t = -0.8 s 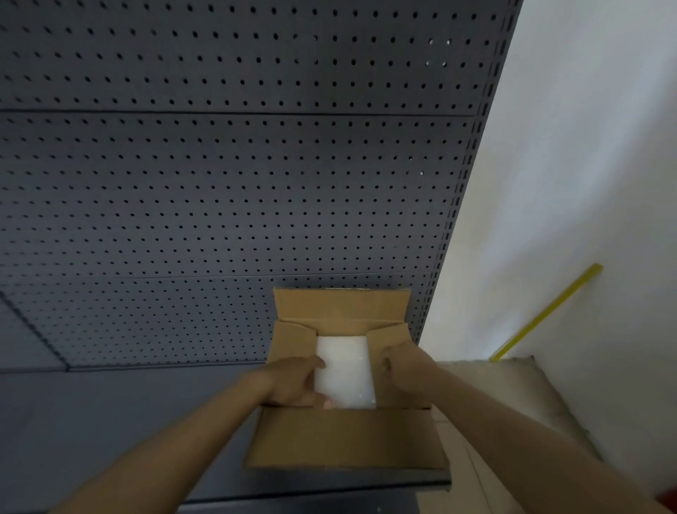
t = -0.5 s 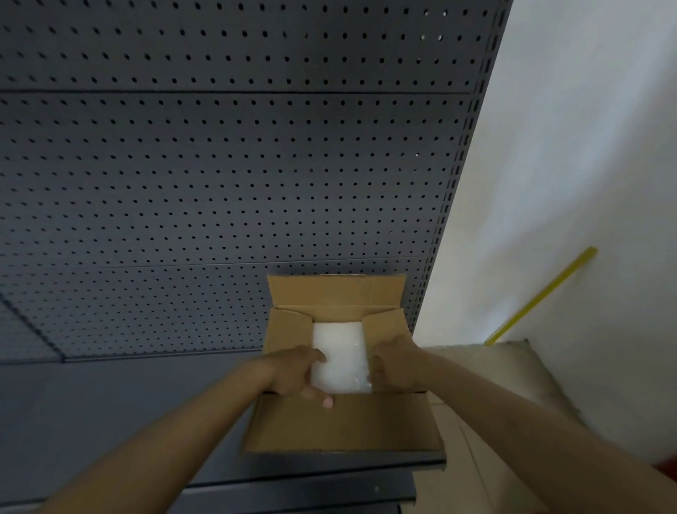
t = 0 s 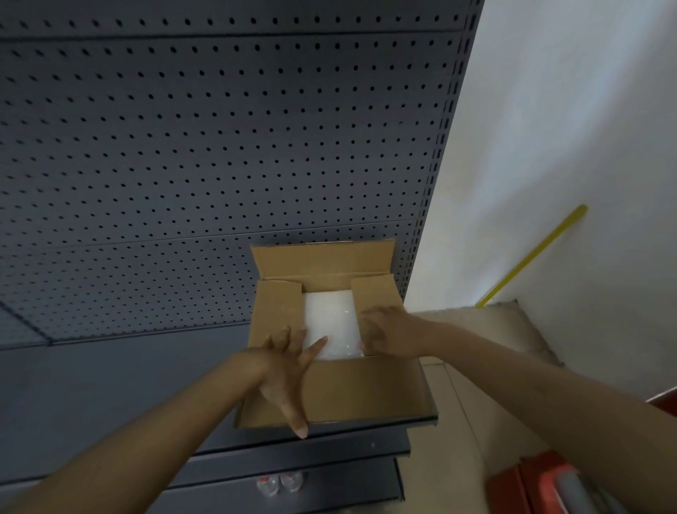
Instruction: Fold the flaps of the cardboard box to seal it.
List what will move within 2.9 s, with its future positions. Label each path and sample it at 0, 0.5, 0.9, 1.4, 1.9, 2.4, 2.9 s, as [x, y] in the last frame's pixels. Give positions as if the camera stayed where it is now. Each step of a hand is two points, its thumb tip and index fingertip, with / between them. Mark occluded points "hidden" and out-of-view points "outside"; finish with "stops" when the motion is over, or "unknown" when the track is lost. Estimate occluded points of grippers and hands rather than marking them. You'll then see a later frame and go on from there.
brown cardboard box: [331, 337] [329, 325] [329, 321] [330, 323] [329, 319] [327, 328] [329, 336]
left hand: [302, 433]/[326, 335] [276, 363]/[299, 325] [273, 318]/[271, 320] [280, 321]/[277, 293] [284, 315]/[302, 243] [290, 318]/[294, 304] [295, 309]/[298, 289]
right hand: [355, 348]/[357, 314] [387, 392]/[360, 338] [388, 324]/[383, 315] [380, 325]/[374, 290] [388, 312]/[345, 254] [351, 311]/[352, 307] [354, 320]/[352, 294]

